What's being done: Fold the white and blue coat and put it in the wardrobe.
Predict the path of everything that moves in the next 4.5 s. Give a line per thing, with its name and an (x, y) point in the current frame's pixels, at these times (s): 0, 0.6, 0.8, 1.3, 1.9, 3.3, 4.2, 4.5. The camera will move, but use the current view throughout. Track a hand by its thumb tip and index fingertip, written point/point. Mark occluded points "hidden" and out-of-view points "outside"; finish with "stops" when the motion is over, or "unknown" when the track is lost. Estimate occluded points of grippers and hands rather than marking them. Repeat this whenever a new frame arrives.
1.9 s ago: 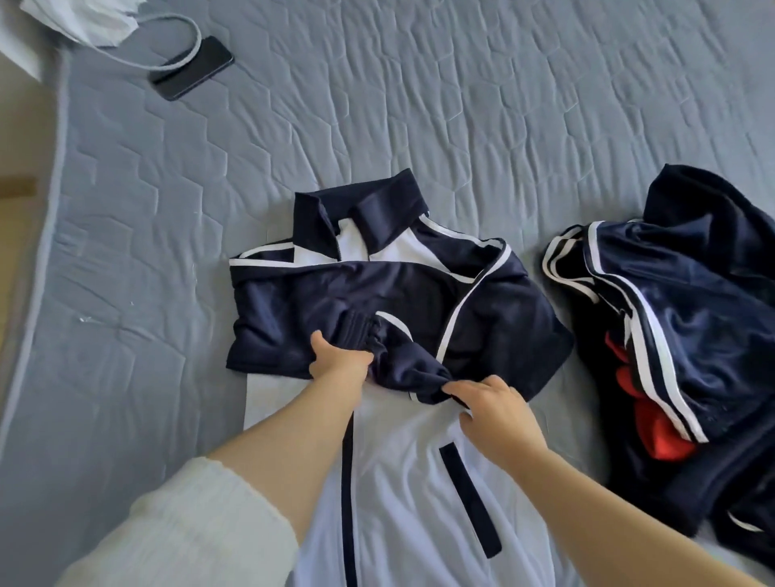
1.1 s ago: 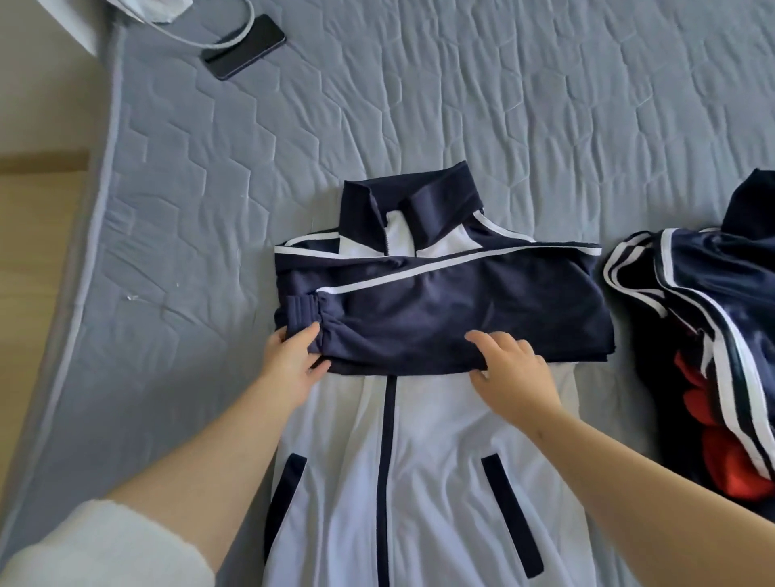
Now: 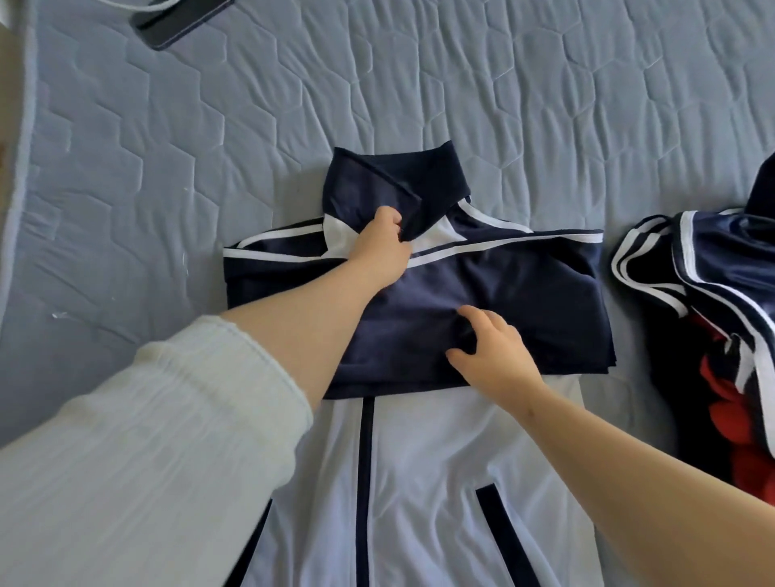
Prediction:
white and navy zip-up coat: (418, 393) (413, 402) (410, 405) (408, 430) (422, 444) outside outside (422, 565)
left hand: (407, 239)/(407, 221) outside/(358, 557) outside outside outside outside outside/(203, 472) outside/(265, 533)
right hand: (452, 344)/(457, 300) outside/(444, 564) outside outside outside outside outside/(664, 478) outside/(531, 558)

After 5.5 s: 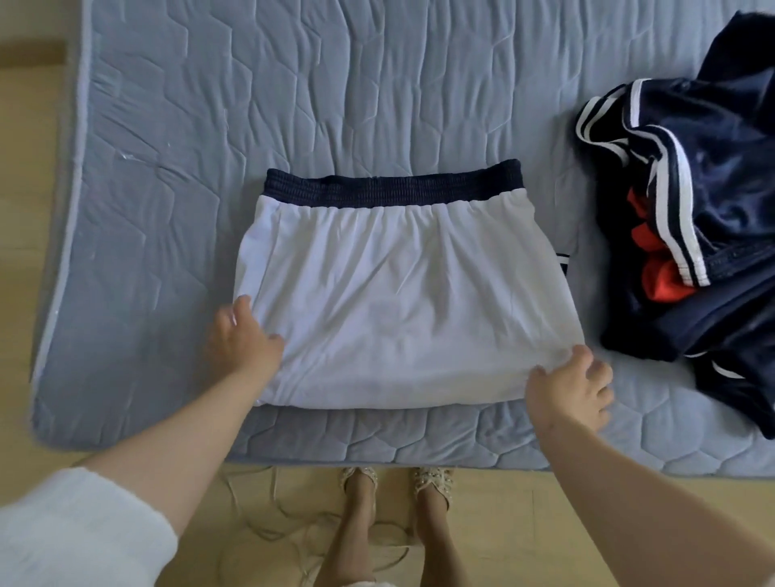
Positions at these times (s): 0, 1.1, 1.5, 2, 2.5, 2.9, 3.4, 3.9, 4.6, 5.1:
white and navy zip-up coat: (406, 297) (419, 319) (441, 175) (395, 353) (393, 347) (393, 346) (388, 353) (375, 357) (383, 363) (241, 440)
left hand: (273, 334)/(243, 300) (387, 268)/(379, 253) (346, 125)/(334, 96) (292, 367)/(284, 365) (314, 352)/(297, 334) (306, 317)/(300, 311) (285, 338)/(280, 322) (258, 344)/(256, 343) (306, 352)/(294, 363) (53, 452)/(71, 454)
right hand: (547, 369)/(576, 351) (448, 359)/(442, 353) (627, 145)/(620, 163) (487, 391)/(495, 397) (471, 337)/(487, 328) (443, 301)/(464, 244) (412, 285)/(409, 281) (391, 272)/(404, 283) (451, 342)/(489, 312) (373, 360)/(387, 352)

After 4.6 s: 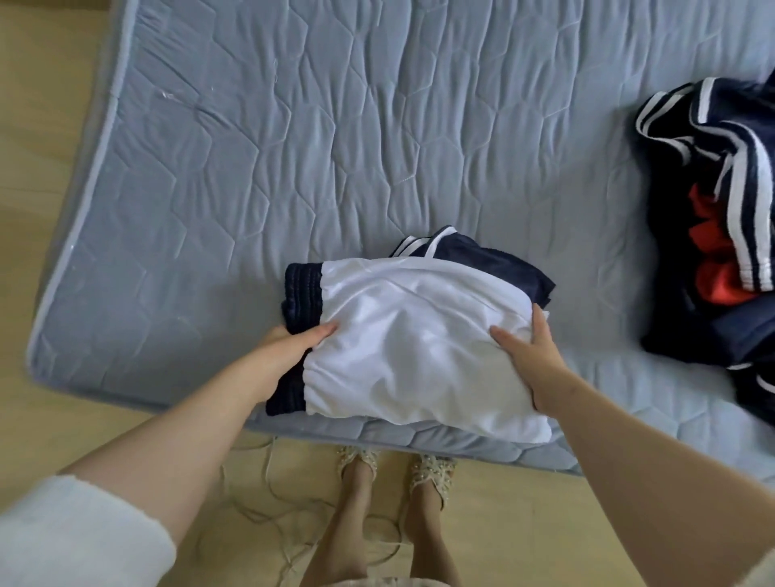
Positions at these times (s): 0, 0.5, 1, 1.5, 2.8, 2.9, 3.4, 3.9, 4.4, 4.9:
white and navy zip-up coat: (414, 339) (294, 376) hidden hidden hidden hidden hidden hidden hidden hidden
left hand: (337, 316)/(319, 329) (89, 352)/(103, 364) unknown
right hand: (489, 324)/(529, 299) (459, 297)/(473, 292) unknown

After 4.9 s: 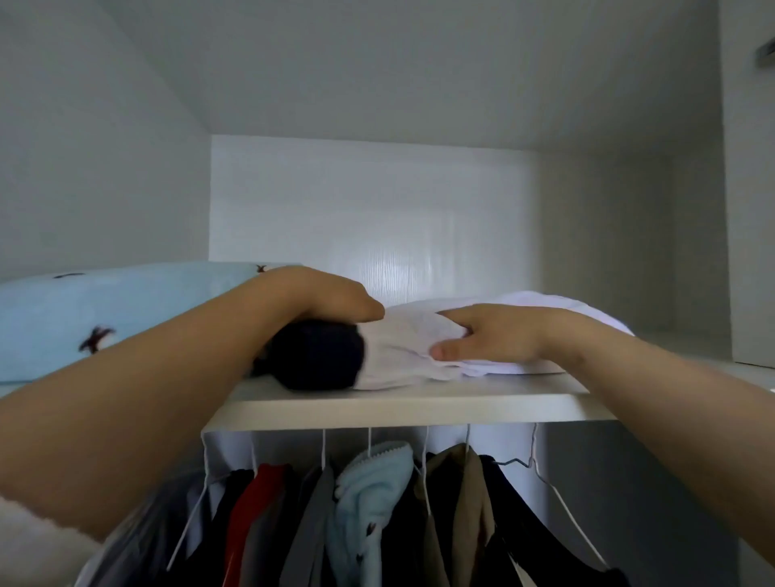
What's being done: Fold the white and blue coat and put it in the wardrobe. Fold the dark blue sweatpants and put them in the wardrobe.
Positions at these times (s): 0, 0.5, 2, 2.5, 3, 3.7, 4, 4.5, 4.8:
white and navy zip-up coat: (430, 341) (420, 353) (325, 366) hidden hidden hidden hidden hidden hidden
left hand: (379, 321)/(354, 338) (376, 345)/(386, 341) (362, 443)/(374, 406) unknown
right hand: (426, 348)/(433, 357) (418, 316)/(415, 340) (471, 519)/(455, 425) unknown

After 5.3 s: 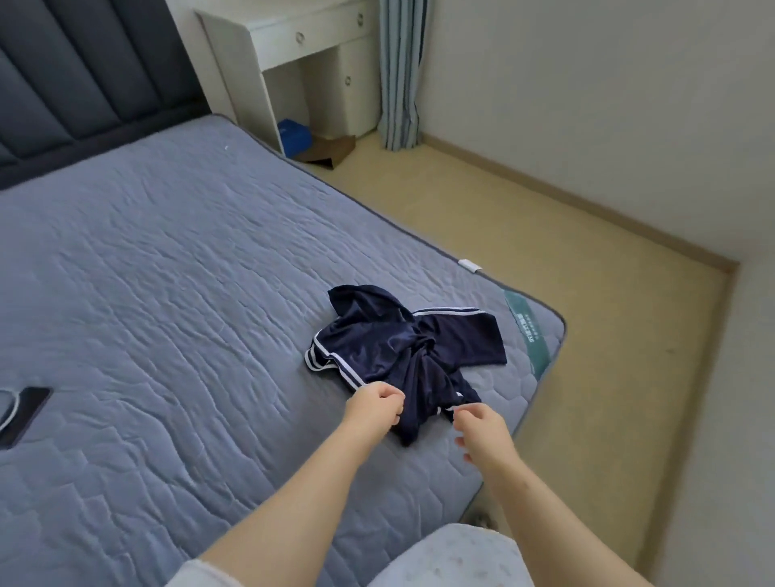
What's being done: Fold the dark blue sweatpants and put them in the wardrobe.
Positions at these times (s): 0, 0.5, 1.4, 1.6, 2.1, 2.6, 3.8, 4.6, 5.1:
dark blue sweatpants with white side stripes: (363, 339) (369, 339) (360, 340) (348, 331) (283, 391) (301, 415) (222, 371) outside outside
left hand: (393, 401)/(406, 399) (384, 365)/(388, 361) (354, 350)/(357, 348) (313, 336)/(320, 335) (175, 364)/(204, 351) (197, 448)/(174, 405) (26, 297)/(28, 313) unknown
right hand: (459, 417)/(449, 414) (447, 346)/(441, 346) (422, 350)/(406, 344) (378, 353)/(365, 319) (216, 439)/(206, 384) (304, 382)/(287, 386) (281, 303)/(282, 309) unknown

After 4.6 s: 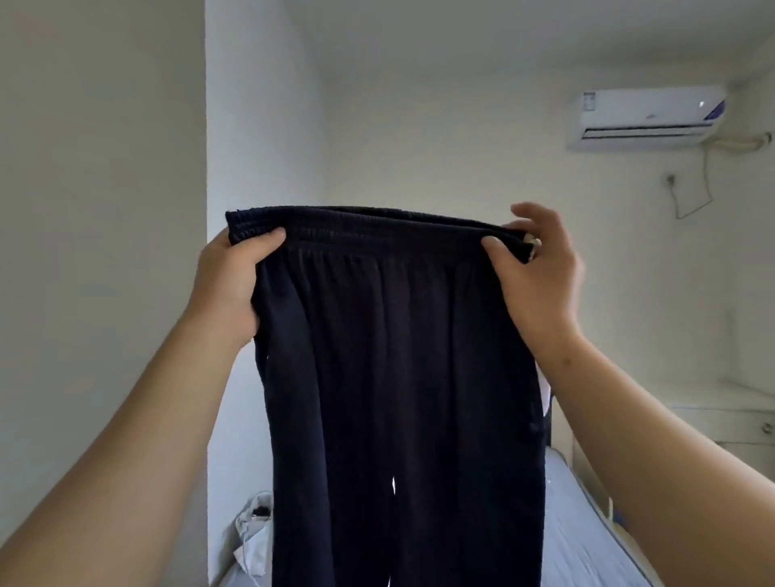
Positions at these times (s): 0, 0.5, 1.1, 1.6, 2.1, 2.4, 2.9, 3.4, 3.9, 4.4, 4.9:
dark blue sweatpants with white side stripes: (394, 405) (379, 495) (381, 547) (391, 559) (397, 545) (407, 537) (390, 529) (376, 547) (370, 563) (391, 560) (394, 574)
left hand: (283, 228)/(288, 223) (280, 332)/(296, 349) (315, 419)/(312, 429) (352, 419)/(353, 436) (406, 402)/(405, 392) (394, 400)/(396, 379) (365, 400)/(379, 367) (333, 398)/(369, 372) (358, 430)/(336, 405) (342, 457)/(353, 436) (335, 438)/(337, 445)
right hand: (486, 237)/(502, 207) (451, 394)/(442, 380) (459, 415)/(470, 421) (448, 429)/(443, 436) (420, 389)/(414, 399) (431, 394)/(413, 389) (434, 394)/(419, 361) (398, 406)/(422, 389) (388, 412)/(407, 389) (410, 407)/(401, 408) (419, 428)/(422, 443)

